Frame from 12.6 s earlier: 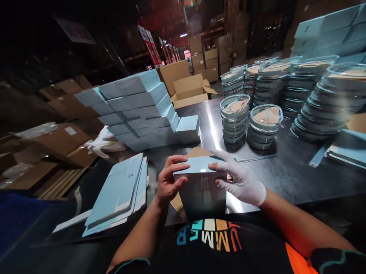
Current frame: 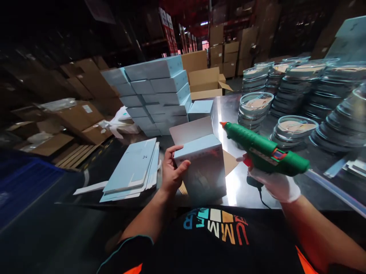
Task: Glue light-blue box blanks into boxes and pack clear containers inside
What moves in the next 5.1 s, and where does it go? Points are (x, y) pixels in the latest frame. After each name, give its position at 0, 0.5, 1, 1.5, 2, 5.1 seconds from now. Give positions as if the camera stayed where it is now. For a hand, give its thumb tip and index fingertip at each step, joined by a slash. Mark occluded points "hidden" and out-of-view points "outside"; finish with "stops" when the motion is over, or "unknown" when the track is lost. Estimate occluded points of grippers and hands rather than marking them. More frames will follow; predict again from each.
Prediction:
green hot glue gun: (263, 151) (222, 153) (237, 165) (243, 182) stops
light-blue box: (201, 167) (202, 164) (203, 168) (217, 168) (212, 169) (199, 180)
clear round container: (295, 129) (295, 129) (295, 129) (295, 129) (295, 129) (200, 156)
left hand: (189, 161)/(180, 148) (201, 166)/(189, 152) (191, 162)/(183, 149) (201, 167)/(197, 154) (206, 169)/(209, 161) (193, 177)/(182, 159)
right hand: (243, 165)/(244, 159) (218, 167)/(220, 164) (239, 152)/(242, 166) (221, 146)/(220, 138) (228, 166)/(221, 159) (212, 173)/(215, 147)

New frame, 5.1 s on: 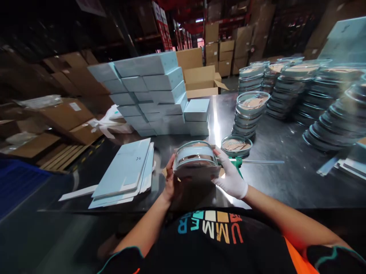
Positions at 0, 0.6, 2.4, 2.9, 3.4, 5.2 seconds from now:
green hot glue gun: (236, 163) (236, 163) hidden hidden (231, 168) (208, 161)
light-blue box: (196, 183) (195, 178) (193, 170) (198, 168) (197, 172) (201, 171)
left hand: (189, 179)/(177, 161) (189, 180)/(163, 157) (183, 167)/(174, 159) (198, 174)/(187, 161) (186, 169)/(179, 159) (186, 176)/(181, 154)

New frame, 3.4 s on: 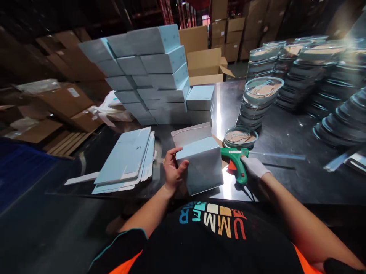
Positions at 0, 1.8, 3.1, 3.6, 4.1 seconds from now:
green hot glue gun: (236, 160) (213, 153) stops
light-blue box: (200, 164) (206, 163) (194, 89) stops
light-blue box: (125, 156) (125, 156) (200, 134) (215, 147) (203, 148)
left hand: (188, 160)/(181, 149) (188, 167)/(183, 144) (187, 166)/(190, 141) (205, 175)/(180, 138) (198, 169)/(193, 154)
right hand: (237, 150)/(243, 162) (212, 172)/(215, 153) (221, 140)/(215, 124) (222, 148)/(222, 141) (215, 140)/(210, 144)

